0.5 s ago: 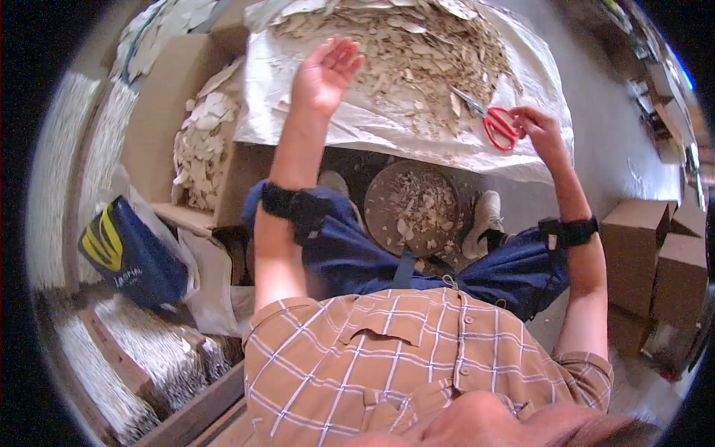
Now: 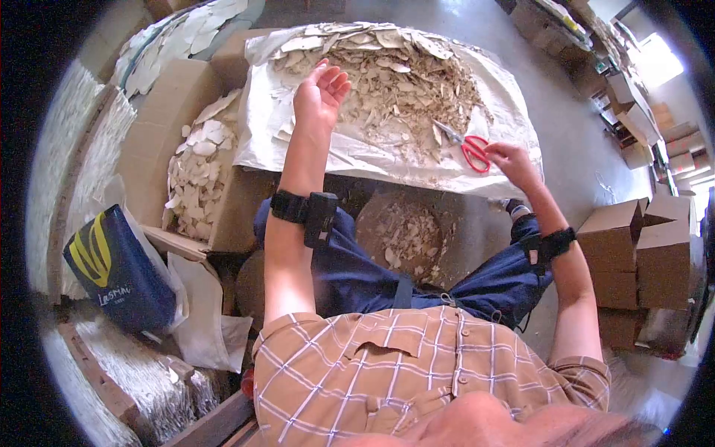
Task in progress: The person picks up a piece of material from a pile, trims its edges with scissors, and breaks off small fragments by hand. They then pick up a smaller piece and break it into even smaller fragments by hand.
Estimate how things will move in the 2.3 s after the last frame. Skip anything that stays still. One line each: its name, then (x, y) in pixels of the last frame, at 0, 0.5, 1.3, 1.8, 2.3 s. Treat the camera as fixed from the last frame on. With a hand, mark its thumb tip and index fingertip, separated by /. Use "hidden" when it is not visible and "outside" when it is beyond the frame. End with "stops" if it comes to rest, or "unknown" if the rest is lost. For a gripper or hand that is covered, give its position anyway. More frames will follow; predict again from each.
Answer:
red-handled scissors: (467, 146) (466, 140) (514, 139) stops
handful of dried beige fragments: hidden hidden hidden (436, 149) (455, 155)
left hand: (323, 67)/(326, 63) (373, 63)/(376, 61) (358, 51)/(363, 48) (363, 55)/(364, 54) (356, 58)/(359, 56)
right hand: (489, 156)/(488, 152) (469, 150)/(473, 137) (466, 112)/(473, 102) (431, 150)/(429, 136) (466, 142)/(449, 139)

